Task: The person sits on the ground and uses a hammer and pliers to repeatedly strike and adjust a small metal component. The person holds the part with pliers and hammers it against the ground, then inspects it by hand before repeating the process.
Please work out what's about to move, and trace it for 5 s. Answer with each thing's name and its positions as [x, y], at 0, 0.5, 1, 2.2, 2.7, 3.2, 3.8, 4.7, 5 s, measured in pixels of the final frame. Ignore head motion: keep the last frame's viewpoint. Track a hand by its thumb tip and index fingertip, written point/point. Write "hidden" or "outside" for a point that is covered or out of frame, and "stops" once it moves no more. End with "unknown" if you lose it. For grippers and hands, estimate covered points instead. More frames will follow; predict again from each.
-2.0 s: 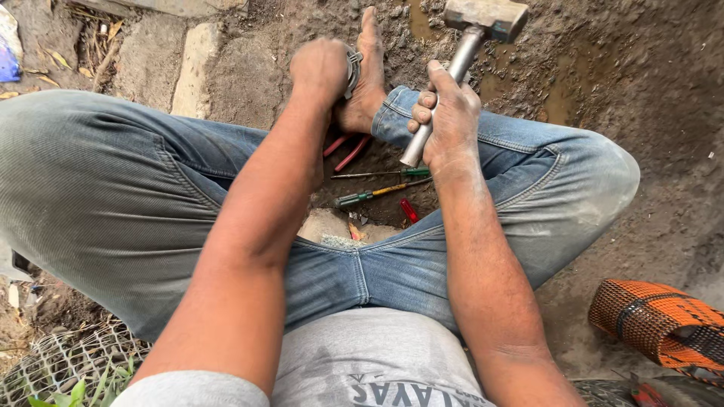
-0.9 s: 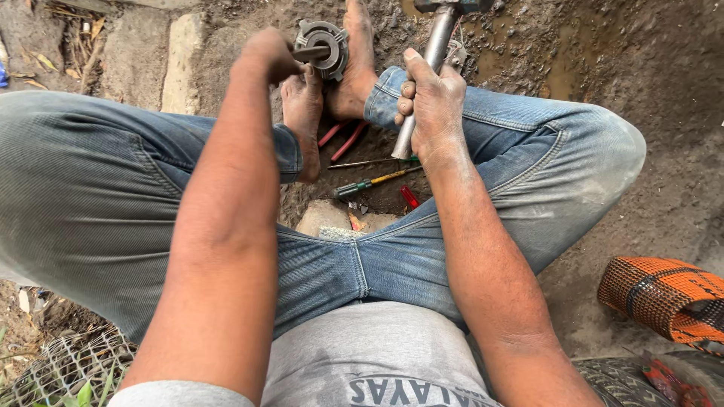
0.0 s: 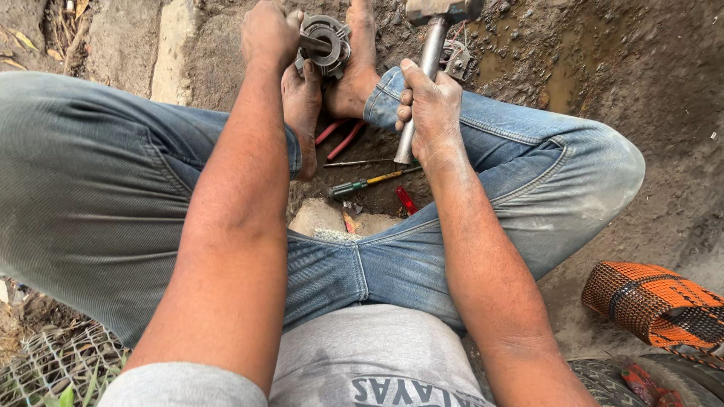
steel-handled hammer: [432, 51] [429, 48] [420, 43] [423, 45] [417, 48] [414, 51] [379, 44] [358, 52] [378, 15]
left hand: [303, 11]/[290, 20] [300, 7]/[283, 13] [302, 0]/[281, 10] [287, 12]/[302, 29] [315, 46]/[307, 35] [303, 25]/[296, 28] [309, 48]/[301, 38] [306, 65]/[298, 50] [305, 25]/[299, 18]
right hand: [407, 60]/[410, 79] [406, 58]/[407, 78] [395, 55]/[400, 76] [398, 56]/[399, 73] [395, 57]/[397, 76] [391, 58]/[394, 77] [364, 70]/[370, 82] [343, 81]/[350, 78] [355, 37]/[362, 48]

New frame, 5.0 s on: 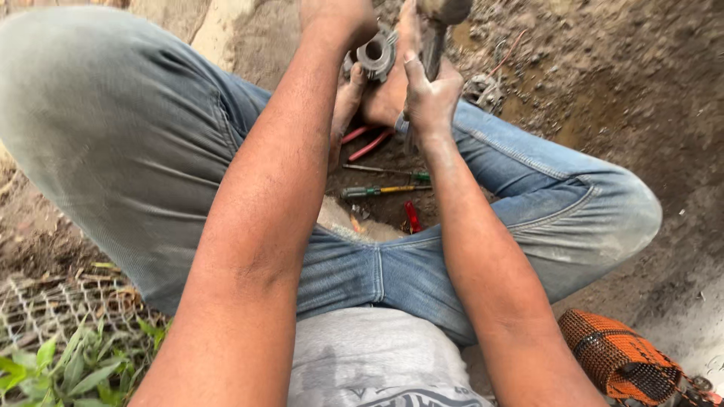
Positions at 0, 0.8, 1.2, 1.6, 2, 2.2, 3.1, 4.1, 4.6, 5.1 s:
steel-handled hammer: [436, 40] [441, 55] [444, 62] stops
round metal motor housing: [373, 53] [373, 53] [390, 18] outside hidden hidden hidden hidden outside outside
flat metal chisel: hidden outside [304, 22] [310, 30] [335, 34] [344, 37] [530, 4] [487, 59] [505, 33] hidden
small metal bearing: hidden hidden hidden [355, 53] [355, 53] [355, 53] hidden outside outside outside
left hand: [361, 32]/[355, 25] [356, 19]/[335, 12] [319, 34]/[302, 33] [322, 44]/[310, 44] [341, 45]/[330, 43] [346, 46]/[338, 45] outside outside outside outside
right hand: [409, 54]/[411, 66] [408, 76]/[410, 72] [365, 38]/[373, 17] outside [629, 11]/outside [652, 7]/outside [546, 28]/[556, 15] [503, 81]/[506, 72] [501, 46]/[513, 33] [512, 38]/[515, 25]

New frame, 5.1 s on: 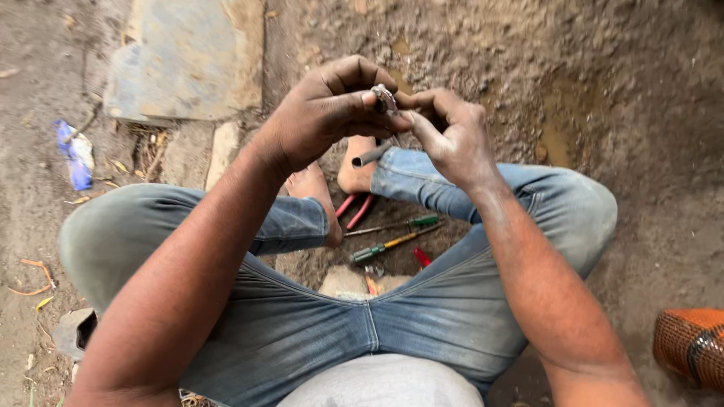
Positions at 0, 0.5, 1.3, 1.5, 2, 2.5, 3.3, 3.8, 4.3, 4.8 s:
small metal bearing: [384, 99] [370, 76] hidden hidden hidden hidden [262, 206] [273, 205] [283, 130] [291, 62]
red-handled pliers: [354, 208] [354, 208] [354, 208] [354, 208] [354, 208] [354, 208] [354, 208] [354, 208] [354, 208] [367, 199]
left hand: [371, 91]/[390, 82] [352, 59]/[381, 53] [190, 65]/[189, 92] [120, 206]/[101, 237] [260, 225]/[236, 233] [197, 277]/[169, 304] [264, 222]/[274, 191] [279, 218]/[279, 184] unknown
right hand: [410, 116]/[411, 105] [380, 162]/[385, 153] [536, 94]/[529, 90] [575, 134]/[559, 140] [550, 148]/[541, 149] [590, 209]/[582, 221] [473, 253]/[501, 278] [511, 248]/[529, 272] [370, 115]/[379, 129] [363, 203]/[375, 208]

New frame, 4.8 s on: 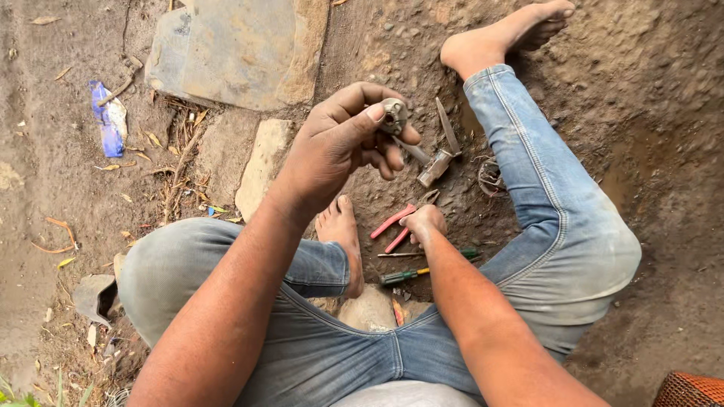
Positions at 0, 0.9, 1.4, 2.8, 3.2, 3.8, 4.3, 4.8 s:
small metal bearing: [391, 115] [385, 99] [389, 125] [393, 141] [398, 141] [407, 141] [415, 141] [395, 122]
red-handled pliers: [405, 219] [465, 210] [419, 179] [401, 187] [422, 170] [406, 197] [416, 184] [411, 173]
left hand: [377, 105]/[399, 102] [386, 111]/[398, 89] [394, 128]/[408, 117] [388, 118]/[416, 149] [408, 94]/[426, 113] [418, 130]/[428, 128] [412, 126]/[429, 148] [394, 110]/[406, 115]
right hand: [399, 220]/[410, 227] [452, 217]/[437, 189] [402, 210]/[400, 192] [388, 225]/[387, 214] [402, 196]/[406, 176] [386, 208]/[394, 181] [403, 203]/[402, 190] [397, 203]/[397, 173]

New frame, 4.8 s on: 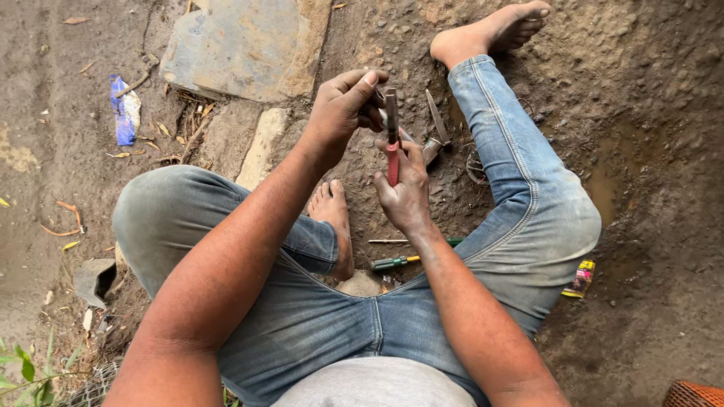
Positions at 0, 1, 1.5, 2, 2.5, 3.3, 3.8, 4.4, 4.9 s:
steel-handled hammer: [416, 145] [416, 145] [416, 145] [416, 145] [416, 145] [416, 145] [344, 101] [365, 104] [346, 122]
small metal bearing: [379, 97] hidden hidden hidden [334, 168] [336, 170] [338, 173] [377, 144] [382, 150]
red-handled pliers: [393, 144] [398, 140] [413, 158] [416, 174] [443, 147] [394, 195] stops
left hand: [372, 76]/[386, 85] [372, 69]/[365, 74] [410, 87]/[393, 85] [417, 103]/[396, 108] [394, 85]/[386, 89] [331, 155]/[329, 148] [330, 168]/[331, 159] [378, 150]/[377, 140] [383, 157]/[381, 143]
right hand: [381, 175]/[381, 145] [387, 167]/[395, 161] [400, 184]/[412, 178] [401, 187]/[410, 193] [421, 170]/[421, 172] [400, 202]/[410, 202] [387, 129]/[397, 135] [415, 156]/[432, 141] [392, 171]/[397, 178]

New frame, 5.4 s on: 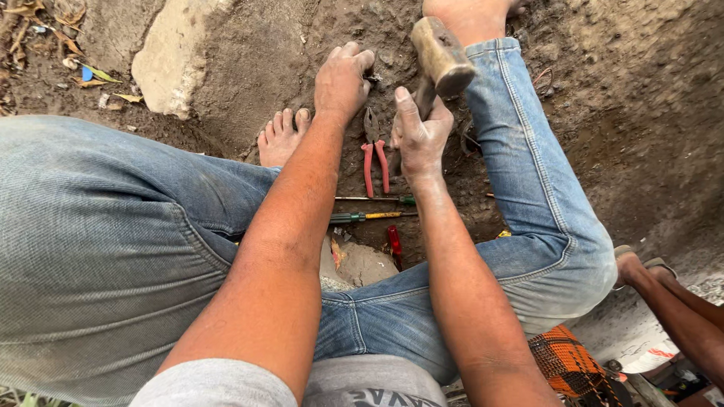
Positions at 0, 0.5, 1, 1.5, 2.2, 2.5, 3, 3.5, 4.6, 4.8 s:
steel-handled hammer: [432, 81] [446, 83] [436, 81] [437, 83] [408, 89] [413, 77] [423, 71] [444, 73] [398, 97] [431, 76]
right hand: [400, 99]/[404, 110] [412, 94]/[415, 106] [402, 98]/[405, 105] [410, 93]/[407, 107] [389, 107]/[391, 123] [396, 101]/[398, 117] [401, 100]/[402, 116] [414, 97]/[414, 105] [387, 114]/[390, 128] [409, 100]/[409, 114]

